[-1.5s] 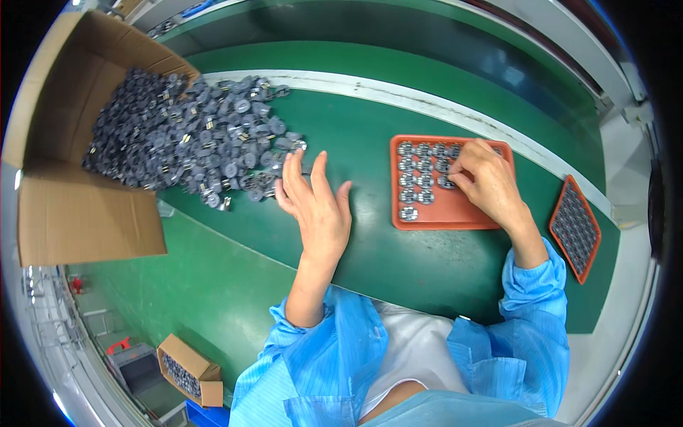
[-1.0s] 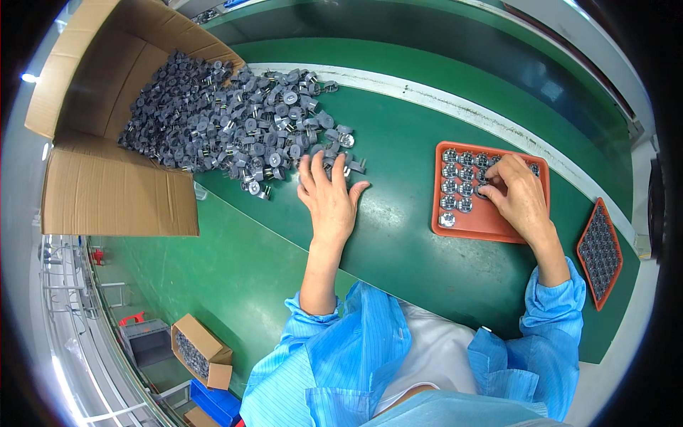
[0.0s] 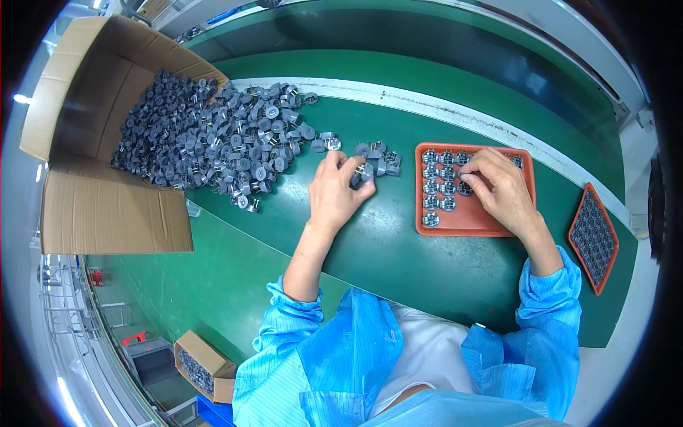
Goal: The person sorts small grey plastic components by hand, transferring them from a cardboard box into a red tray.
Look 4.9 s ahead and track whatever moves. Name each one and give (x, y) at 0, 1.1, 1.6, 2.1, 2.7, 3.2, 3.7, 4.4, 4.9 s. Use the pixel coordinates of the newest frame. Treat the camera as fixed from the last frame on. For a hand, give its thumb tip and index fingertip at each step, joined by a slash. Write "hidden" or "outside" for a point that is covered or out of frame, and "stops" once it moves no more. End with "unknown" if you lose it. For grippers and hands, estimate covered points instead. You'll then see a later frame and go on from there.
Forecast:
first handful of grey components: (361, 174) (401, 217) (410, 211) (412, 254) (419, 254) (432, 274) (434, 287) (433, 279) (425, 257)
round grey component: hidden hidden hidden (443, 247) (464, 203) stops
round grey component: hidden hidden hidden hidden hidden (435, 255) (443, 266) (450, 259) (452, 244)
left hand: (369, 179)/(361, 160) (372, 202)/(394, 209) (422, 221)/(419, 195) (428, 249)/(432, 229) (411, 236)/(435, 215) (432, 260)/(450, 242) (443, 282)/(457, 262) (439, 257)/(457, 245) (439, 260)/(440, 241)
right hand: (468, 177)/(471, 172) (434, 228)/(430, 214) (441, 228)/(436, 217) (445, 242)/(446, 234) (470, 203)/(475, 197) (447, 262)/(434, 244) (450, 275)/(437, 261) (460, 262)/(453, 249) (459, 238)/(461, 232)

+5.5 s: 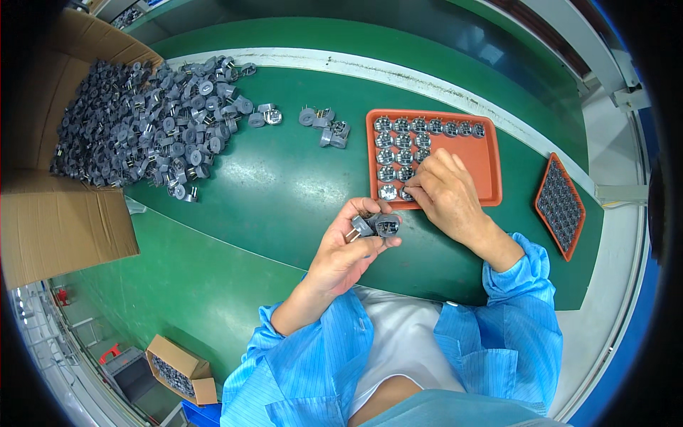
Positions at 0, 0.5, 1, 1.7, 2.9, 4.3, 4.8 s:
first handful of grey components: (372, 226) (385, 248) (387, 229) (388, 237) (393, 199) (389, 212) (398, 213)
round grey component: (387, 225) (407, 239) (427, 190) hidden (425, 189) stops
round grey component: hidden hidden hidden (414, 239) (436, 143) stops
left hand: (380, 242)/(377, 207) (398, 257)/(398, 237) (394, 237)/(407, 198) (405, 243)/(413, 214) (403, 218)/(399, 170) (397, 214)/(397, 200) (398, 207)/(409, 182)
right hand: (416, 191)/(419, 185) (411, 238)/(410, 230) (435, 187)/(438, 183) (410, 229)/(404, 222) (443, 140)/(446, 137) (413, 235)/(410, 227) (455, 159)/(460, 155)

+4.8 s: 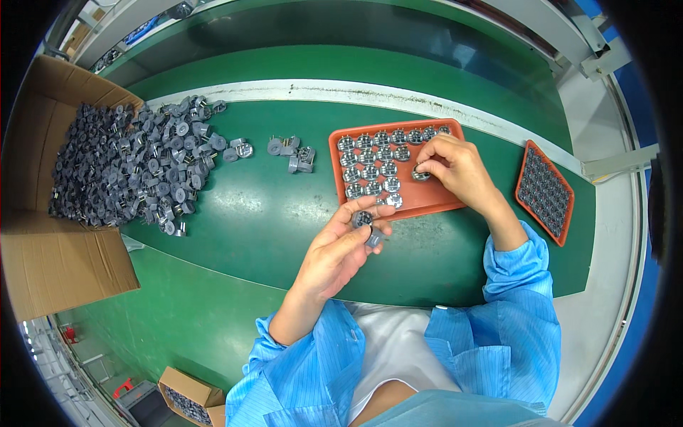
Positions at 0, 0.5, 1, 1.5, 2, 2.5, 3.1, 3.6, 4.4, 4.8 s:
second handful of grey components: (293, 153) (293, 153) (293, 153) (293, 153) (293, 153) (293, 153) (293, 153) (290, 162) (405, 158) (387, 146)
round grey component: (420, 174) (408, 168) stops
round grey component: hidden hidden (367, 230) (376, 222) hidden hidden (416, 199) stops
left hand: (364, 222)/(375, 197) (384, 228)/(377, 197) (388, 238)/(377, 207) (392, 234)/(363, 197) (387, 235)/(387, 218) (394, 239)/(399, 234) (310, 178)/(293, 133) (307, 164)/(294, 145) (431, 173)/(430, 156) (398, 167)/(396, 144)
right hand: (422, 166)/(426, 161) (410, 166)/(415, 157) (417, 192)/(421, 186) (416, 182)/(421, 173) (387, 243)/(399, 226) (395, 232)/(398, 223) (424, 196)/(427, 189) (420, 198)/(423, 188) (431, 167)/(420, 145) (401, 162)/(397, 147)

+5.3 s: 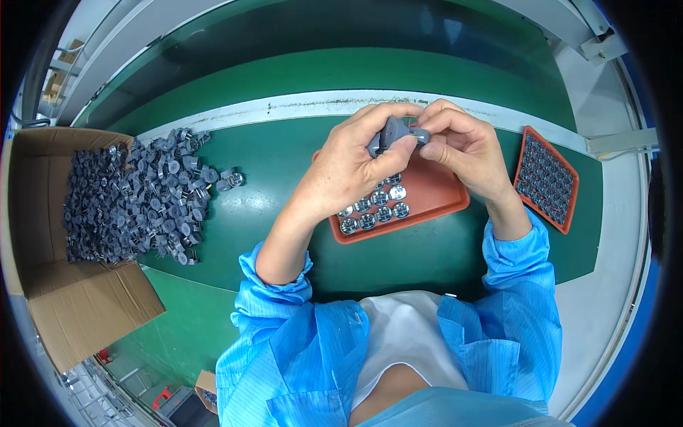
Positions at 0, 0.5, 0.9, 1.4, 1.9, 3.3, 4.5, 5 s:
second handful of grey components: (391, 137) (318, 100) (310, 100) (307, 106) (304, 109) (380, 135) (405, 162) (396, 144)
round grey component: (419, 136) (409, 161) (404, 162) (402, 161) (402, 161) (402, 161) hidden hidden
round grey component: hidden hidden hidden hidden hidden (420, 164) (408, 176) (408, 176)
round grey component: hidden hidden hidden hidden hidden hidden (417, 150) (431, 134)
left hand: (408, 139)/(414, 113) (326, 83)/(339, 71) (325, 84)/(336, 72) (349, 90)/(354, 78) (363, 88)/(364, 79) (376, 106)/(396, 118) (402, 133)/(418, 115) (411, 132)/(418, 124)
right hand: (422, 148)/(419, 132) (418, 172)/(420, 163) (412, 172)/(418, 166) (440, 126)/(441, 109) (447, 122)/(439, 112) (427, 152)/(429, 148) (415, 159)/(410, 133) (430, 142)/(434, 127)

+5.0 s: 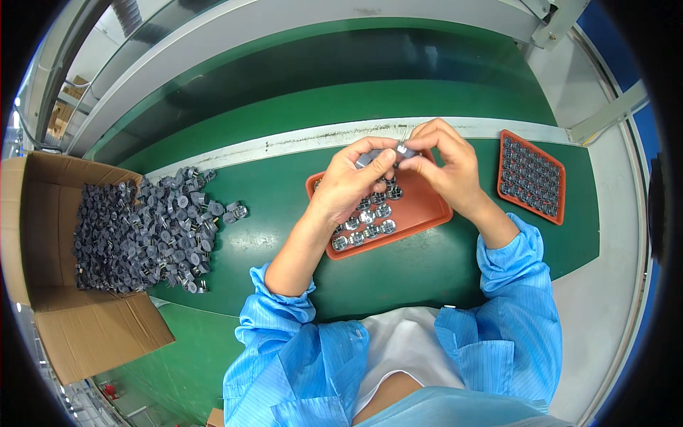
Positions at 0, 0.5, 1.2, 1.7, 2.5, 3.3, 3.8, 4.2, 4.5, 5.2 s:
second handful of grey components: (372, 160) (365, 157) (371, 154) (375, 171) (378, 174) (348, 144) (365, 152) (377, 167) hidden hidden
round grey component: (406, 149) (408, 176) (398, 205) stops
round grey component: hidden hidden hidden (398, 156) (405, 162) (408, 217) (404, 221) stops
round grey component: hidden hidden hidden hidden hidden hidden hidden (395, 158) (407, 172) (402, 174)
round grey component: hidden hidden hidden hidden hidden hidden hidden hidden (348, 145) (379, 146)
left hand: (389, 151)/(397, 144) (391, 157)/(391, 144) (371, 142)/(383, 129) (395, 157)/(400, 149) (400, 172)/(399, 177) (361, 143)/(363, 123) (376, 142)/(380, 134) (400, 166)/(388, 150) (368, 145)/(362, 135) (371, 136)/(382, 144)
right hand: (408, 158)/(408, 143) (416, 169)/(413, 167) (406, 192)/(407, 181) (405, 164)/(396, 142) (409, 168)/(405, 153) (417, 213)/(417, 207) (412, 213)/(417, 205) (400, 167)/(410, 158) (412, 165)/(414, 161) (403, 167)/(407, 153)

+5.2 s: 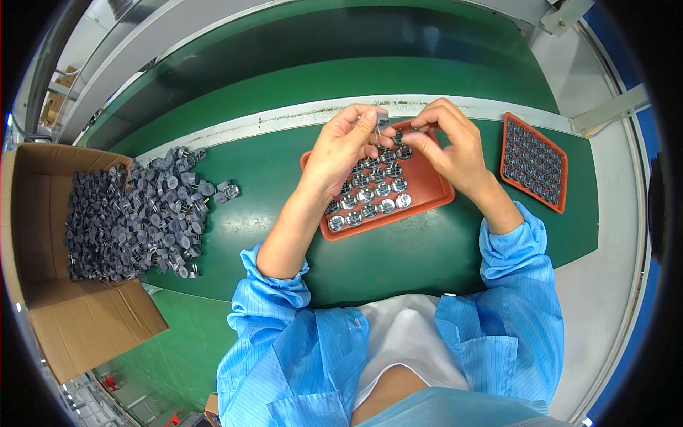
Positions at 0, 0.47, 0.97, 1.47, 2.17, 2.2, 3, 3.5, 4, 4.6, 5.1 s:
round grey component: (381, 121) (411, 155) (406, 166) stops
left hand: (372, 110)/(384, 120) (379, 130)/(380, 129) (268, 148)/(262, 137) (133, 324)/(132, 352) (141, 337)/(139, 348) (142, 334)/(138, 345) (142, 307)/(128, 326) (206, 238)/(165, 236) (209, 240)/(176, 246) (205, 264)/(186, 253) (211, 252)/(182, 247)
right hand: (406, 144)/(411, 129) (417, 149)/(420, 144) (416, 156)/(418, 149) (407, 141)/(415, 136) (419, 133)/(425, 130) (420, 133)/(426, 130) (429, 132)/(434, 130) (431, 130)/(435, 126) (443, 109)/(437, 97) (421, 119)/(415, 115) (421, 133)/(415, 115)

